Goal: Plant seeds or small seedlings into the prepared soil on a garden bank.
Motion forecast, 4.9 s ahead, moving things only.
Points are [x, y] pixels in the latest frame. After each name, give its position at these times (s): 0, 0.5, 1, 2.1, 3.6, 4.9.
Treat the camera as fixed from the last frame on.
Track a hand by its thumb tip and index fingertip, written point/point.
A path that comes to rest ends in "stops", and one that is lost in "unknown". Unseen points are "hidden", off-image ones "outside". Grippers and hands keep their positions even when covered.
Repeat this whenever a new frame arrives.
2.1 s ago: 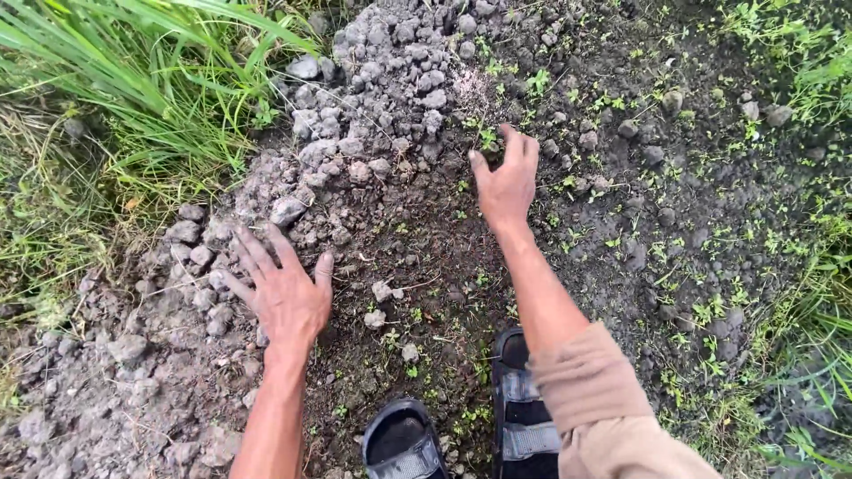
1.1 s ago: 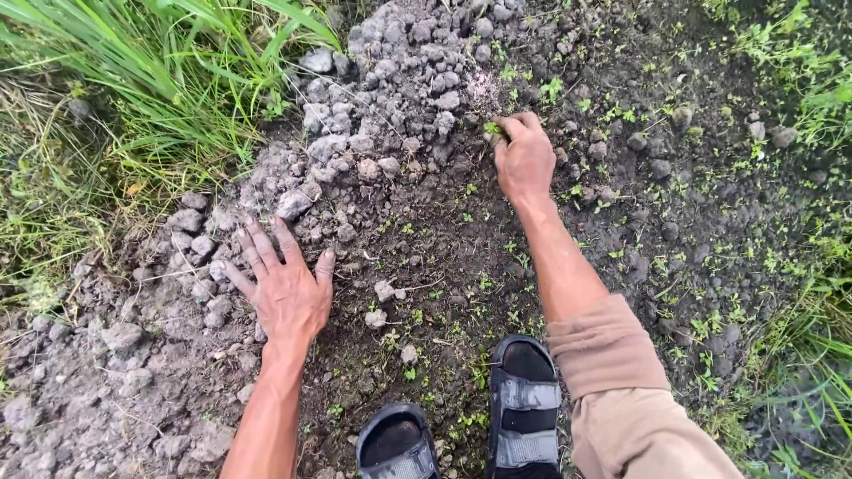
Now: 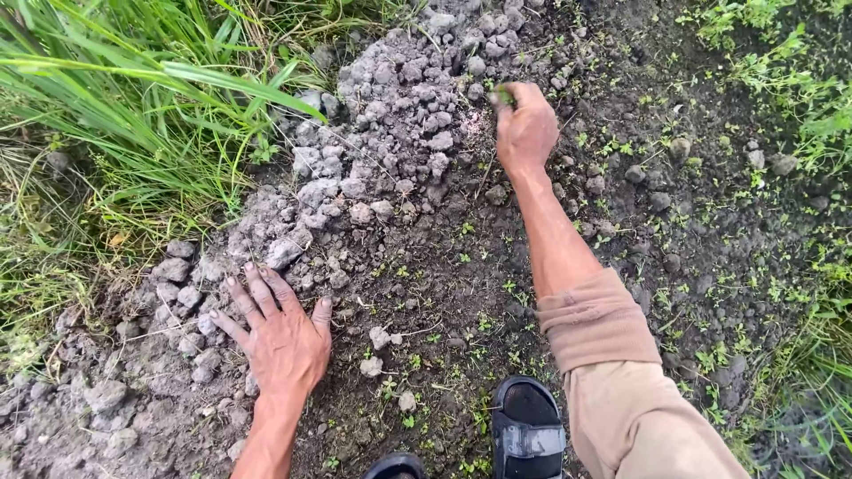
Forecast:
small bunch of green sprouts: [503, 97] [495, 89] [470, 84] hidden [503, 67] hidden
left hand: [326, 298]/[263, 268] [328, 300]/[268, 270] [327, 297]/[269, 267] [326, 298]/[266, 266] [325, 296]/[267, 265] [280, 332]/[248, 305]
right hand: [496, 93]/[498, 96] [498, 85]/[492, 78] [484, 85]/[477, 74] [468, 79]/[474, 65] [499, 60]/[503, 67] [387, 282]/[378, 269]

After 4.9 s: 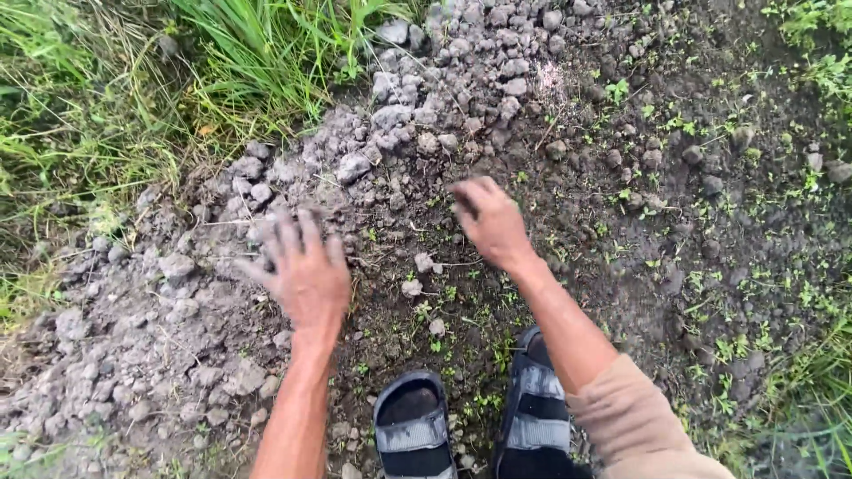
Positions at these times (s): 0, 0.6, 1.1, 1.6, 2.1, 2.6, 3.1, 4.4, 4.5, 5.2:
pale grey soil clod: [423, 262] [423, 262] [423, 262] [410, 269] [401, 285] [391, 287] [391, 287] hidden hidden hidden
pale grey soil clod: [411, 287] [411, 287] [411, 287] [423, 283] [374, 314] [388, 308] [388, 308] hidden hidden hidden
left hand: [347, 235]/[325, 201] [366, 266]/[357, 235] [393, 327]/[382, 312] [397, 301]/[410, 278] [456, 326]/[429, 285] [353, 268]/[310, 245] [311, 249]/[302, 229] [388, 256]/[377, 261] [411, 279]/[393, 280] [435, 379]/[452, 372]
right hand: [455, 209]/[450, 194] [448, 256]/[443, 256] [426, 321]/[426, 318] [457, 311]/[454, 295] [480, 293]/[476, 291] [472, 298]/[472, 274] [476, 299]/[476, 293] [453, 301]/[451, 297] [465, 281]/[467, 279] [486, 343]/[494, 319]

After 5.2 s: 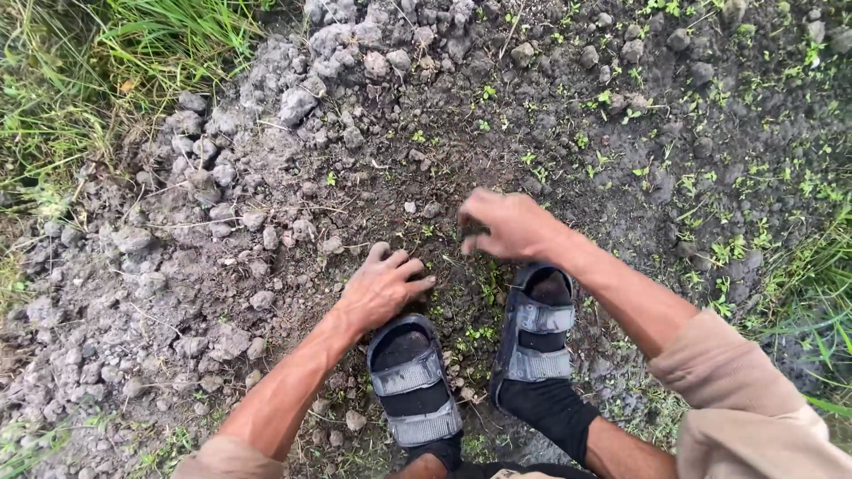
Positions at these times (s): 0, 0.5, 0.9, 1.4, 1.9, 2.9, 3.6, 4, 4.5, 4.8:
small bunch of green sprouts: hidden [504, 218] [517, 204] [534, 187] [549, 171] [601, 162] [619, 182] hidden hidden hidden
left hand: [416, 289]/[433, 279] [457, 269]/[437, 257] [456, 249]/[457, 250] [474, 233]/[466, 240] [484, 145]/[469, 108] [486, 124]/[472, 130] [483, 237]/[474, 206] [492, 248]/[487, 237] [542, 215]/[548, 193] [534, 202]/[528, 200]
right hand: [459, 240]/[464, 215] [501, 217]/[515, 212] [519, 201]/[519, 203] [541, 174]/[534, 173] [552, 176]/[547, 169] [593, 159]/[596, 158] [621, 186]/[618, 190] [553, 229]/[545, 229] [542, 254]/[550, 257] [571, 262]/[574, 254]

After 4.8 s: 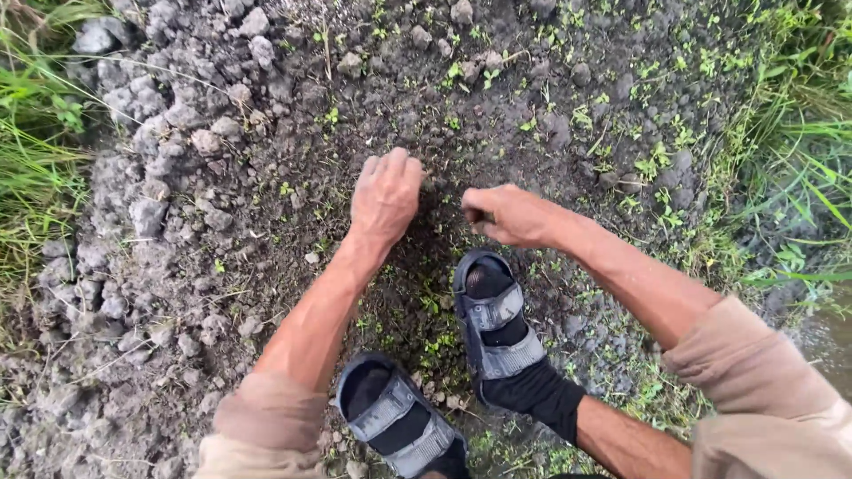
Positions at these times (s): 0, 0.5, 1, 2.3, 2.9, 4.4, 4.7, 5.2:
small bunch of green sprouts: hidden hidden [495, 140] [539, 84] hidden hidden hidden hidden
left hand: [418, 178]/[411, 177] [419, 249]/[435, 225] [433, 171]/[423, 155] [446, 69]/[442, 75] [337, 160]/[335, 142] [316, 167]/[296, 137] [310, 133]/[304, 133] outside
right hand: [476, 226]/[477, 215] [459, 212]/[453, 214] [502, 139]/[498, 137] [530, 86]/[540, 79] [480, 121]/[467, 120] [338, 131]/[338, 126] [395, 136]/[397, 137] [244, 207]/[220, 186]

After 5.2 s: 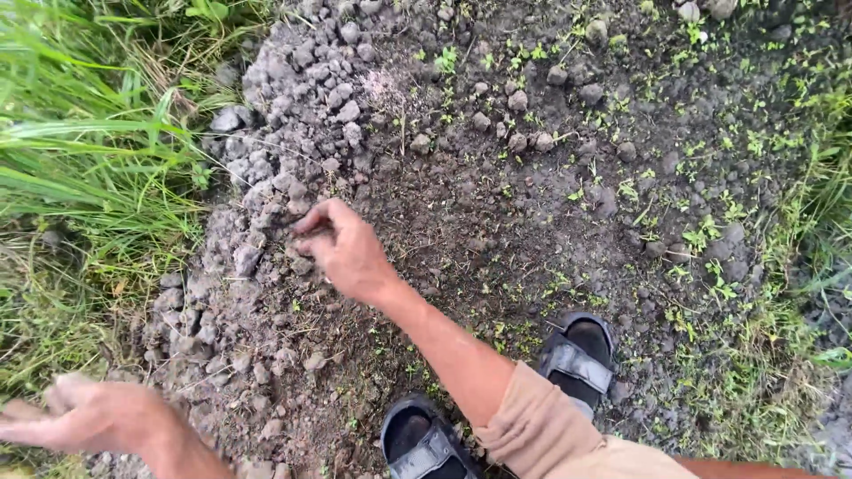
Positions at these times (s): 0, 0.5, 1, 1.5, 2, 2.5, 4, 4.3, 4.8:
leafy green seedling: [446, 60] [446, 60] [446, 60] [446, 60] [446, 60] [430, 74] hidden [492, 53] [503, 33]
left hand: [72, 395]/outside [348, 215]/[304, 144] [360, 77]/[339, 21] [420, 129]/[426, 102] [409, 97]/[405, 102] [422, 86]/[424, 81] [467, 81]/[485, 63] [476, 70]/[477, 65] [501, 62]/[530, 42]
right hand: [317, 244]/[302, 227] [469, 106]/[469, 97] [528, 97]/[526, 90] [449, 134]/[457, 118] [442, 108]/[448, 99] [459, 94]/[467, 94] [507, 78]/[516, 66] [521, 86]/[518, 87] [557, 69]/[561, 67]

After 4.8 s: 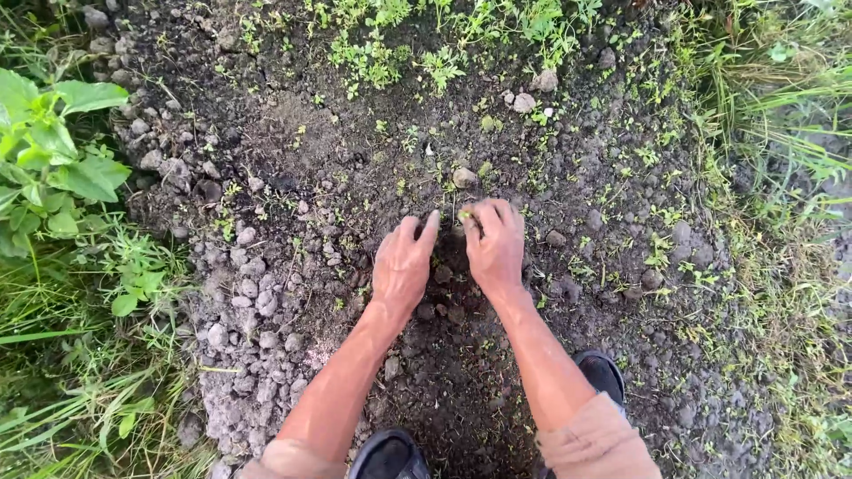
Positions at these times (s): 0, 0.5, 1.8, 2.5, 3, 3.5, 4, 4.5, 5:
leafy green seedling: [402, 228] [399, 206] hidden hidden hidden hidden hidden hidden hidden
yellow-green weed sprig: [225, 226] [225, 226] [225, 226] [225, 226] [225, 226] [162, 183] hidden hidden hidden
left hand: [417, 244]/[431, 214] [393, 208]/[392, 213] [271, 237]/[266, 224] [207, 209]/[161, 203] [195, 196]/[163, 193] [176, 179]/[182, 194] [53, 331]/[16, 311] [148, 270]/[135, 273] outside
right hand: [467, 218]/[470, 213] [445, 187]/[445, 183] [346, 188]/[346, 190] [277, 230]/[279, 224] [265, 241]/[272, 237] [243, 254]/[251, 249] [134, 345]/[131, 335] [208, 314]/[207, 303] [186, 316]/[183, 308]

